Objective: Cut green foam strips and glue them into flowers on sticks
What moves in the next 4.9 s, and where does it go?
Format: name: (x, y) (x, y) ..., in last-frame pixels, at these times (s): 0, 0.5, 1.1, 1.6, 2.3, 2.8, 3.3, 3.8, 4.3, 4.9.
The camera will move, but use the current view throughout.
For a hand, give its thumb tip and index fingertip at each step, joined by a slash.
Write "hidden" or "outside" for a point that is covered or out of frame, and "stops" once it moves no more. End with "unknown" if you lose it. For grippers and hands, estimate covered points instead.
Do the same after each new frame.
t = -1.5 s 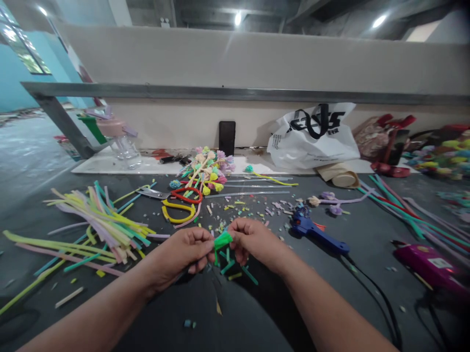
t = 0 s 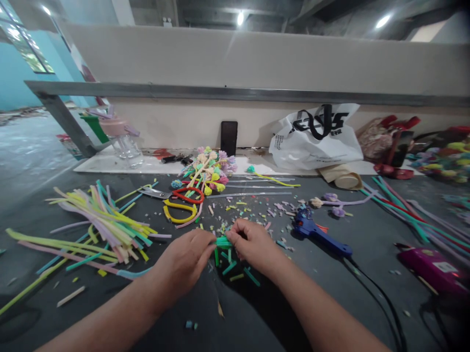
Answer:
green foam flower on blue stem: (222, 242) (220, 237) (220, 243) (220, 247) (222, 237) (220, 234) (218, 235) (218, 237) (219, 234) (212, 222)
blue hot glue gun: (319, 236) (319, 236) (319, 236) (319, 236) (319, 236) (319, 236) (319, 236) (310, 232) (320, 203) (262, 261)
left hand: (212, 248)/(218, 244) (216, 241)/(217, 247) (221, 244)/(217, 253) (221, 245)/(216, 255) (218, 243)/(214, 257) (215, 243)/(214, 253) (218, 238)/(211, 248) (215, 242)/(208, 251) (214, 240)/(207, 247) (211, 228)/(206, 239)
right hand: (228, 233)/(235, 242) (225, 235)/(225, 232) (224, 240)/(228, 238) (224, 243)/(228, 241) (230, 230)/(226, 229) (227, 239)/(228, 242) (246, 215)/(243, 212) (321, 246)/(318, 224) (310, 221)/(307, 210) (257, 266)/(254, 260)

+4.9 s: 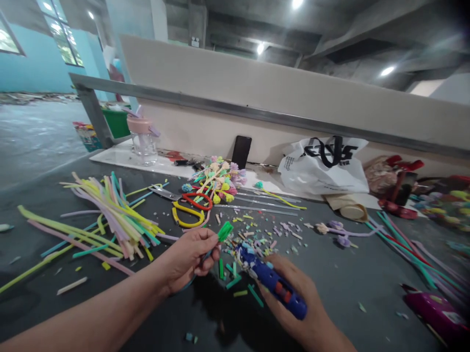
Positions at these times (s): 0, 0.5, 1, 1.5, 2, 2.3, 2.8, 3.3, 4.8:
green foam flower on blue stem: (224, 232) (226, 233) (225, 234) (224, 235) (222, 231) (224, 234) (229, 235) (231, 237) (231, 244)
blue hot glue gun: (270, 280) (263, 279) (264, 277) (271, 275) (267, 280) (265, 280) (285, 279) (275, 282) (272, 275)
left hand: (223, 237)/(216, 248) (222, 238)/(215, 250) (222, 239)/(215, 253) (221, 238)/(214, 251) (215, 240)/(211, 244) (217, 245)/(211, 249) (213, 247)/(219, 248) (212, 248)/(225, 243) (215, 258)/(224, 263)
right hand: (263, 284)/(261, 277) (263, 286)/(261, 284) (263, 284)/(264, 287) (263, 278)/(264, 277) (263, 285)/(262, 281) (262, 287)/(260, 281) (268, 278)/(275, 285) (262, 285)/(268, 291) (261, 281)/(266, 290)

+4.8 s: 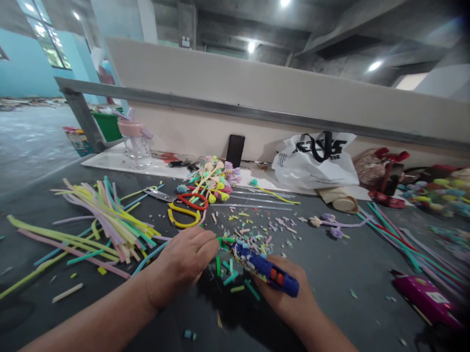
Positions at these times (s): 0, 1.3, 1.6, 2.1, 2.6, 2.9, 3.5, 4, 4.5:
green foam flower on blue stem: (226, 242) (222, 233) (224, 238) (224, 239) (228, 244) (228, 250) (226, 258) (227, 261) (228, 254)
blue hot glue gun: (266, 269) (314, 258) (321, 263) stops
short green foam strip: hidden hidden hidden (244, 235) (238, 249) (233, 254) (231, 260) (230, 263) hidden
left hand: (211, 256)/(220, 260) (215, 241)/(209, 246) (217, 246)/(211, 251) (218, 246)/(211, 252) (223, 250)/(214, 259) (225, 254)/(216, 261) (222, 262)/(218, 268) (220, 268)/(219, 274) (222, 258)/(216, 263)
right hand: (257, 275)/(262, 284) (322, 261)/(322, 239) (239, 255)/(232, 249) (251, 237)/(246, 236) (242, 249)/(242, 258) (240, 253)/(239, 261) (240, 257)/(237, 264) (240, 260)/(237, 265) (238, 261)/(234, 248)

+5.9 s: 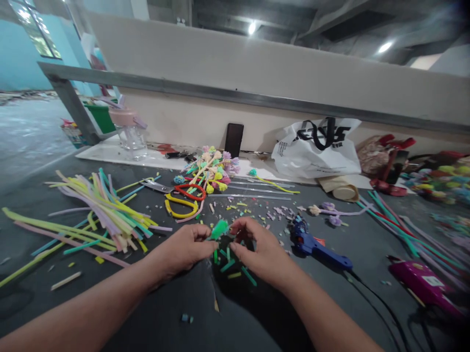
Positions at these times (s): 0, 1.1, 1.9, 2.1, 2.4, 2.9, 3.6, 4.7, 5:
green foam flower on blue stem: (218, 231) (227, 238) (229, 240) (228, 238) (224, 232) (222, 228) (219, 226) (222, 241) (222, 241)
short green foam strip: hidden hidden (217, 254) (217, 254) (217, 254) (217, 254) (236, 234) (227, 241) (227, 242)
left hand: (221, 245)/(213, 249) (212, 251)/(212, 257) (221, 246)/(229, 244) (215, 242)/(225, 238) (211, 237)/(216, 235) (209, 233)/(213, 230) (210, 233)/(215, 233) (210, 243)/(217, 240) (214, 245)/(217, 241)
right hand: (236, 246)/(232, 234) (234, 235)/(236, 232) (241, 241)/(235, 229) (243, 243)/(237, 227) (252, 226)/(245, 218) (227, 252)/(218, 251) (247, 234)/(239, 236) (236, 244)/(235, 252) (235, 244)/(234, 253)

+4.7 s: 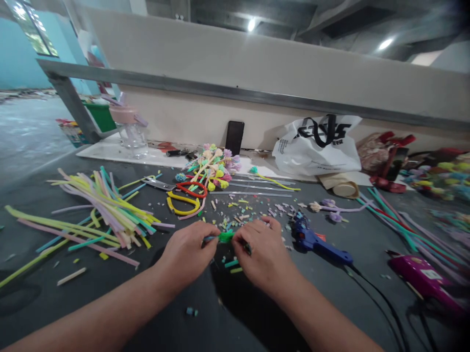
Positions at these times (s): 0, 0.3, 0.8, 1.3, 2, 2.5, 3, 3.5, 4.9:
left hand: (213, 239)/(220, 236) (217, 241)/(220, 238) (218, 237)/(219, 235) (219, 240)/(222, 240) (222, 234)/(220, 237) (229, 238)/(224, 240) (228, 245)/(222, 243) (219, 245)/(228, 244) (220, 246)/(222, 252)
right hand: (239, 240)/(238, 248) (238, 240)/(237, 248) (234, 243)/(233, 224) (234, 244)/(234, 234) (232, 245)/(232, 228) (232, 240)/(234, 236) (231, 243)/(232, 239) (236, 233)/(235, 232) (236, 242)/(235, 235)

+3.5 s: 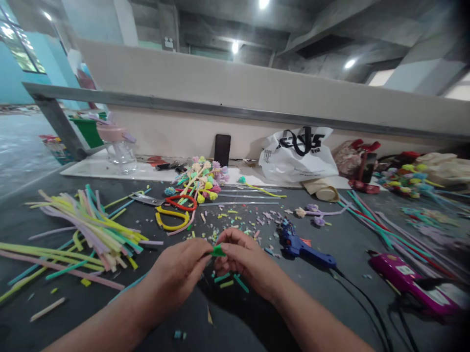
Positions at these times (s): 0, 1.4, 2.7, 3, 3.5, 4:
green foam flower on blue stem: (218, 251) (218, 252) (216, 256) (216, 256) (217, 255) (213, 242)
left hand: (206, 258)/(215, 257) (208, 260)/(210, 265) (214, 261)/(205, 276) (213, 262)/(210, 277) (215, 260)/(203, 279) (213, 252)/(203, 270)
right hand: (222, 245)/(221, 243) (222, 254)/(222, 246) (220, 254)/(221, 256) (218, 247)/(222, 252) (222, 249)/(218, 241) (313, 262)/(306, 245)

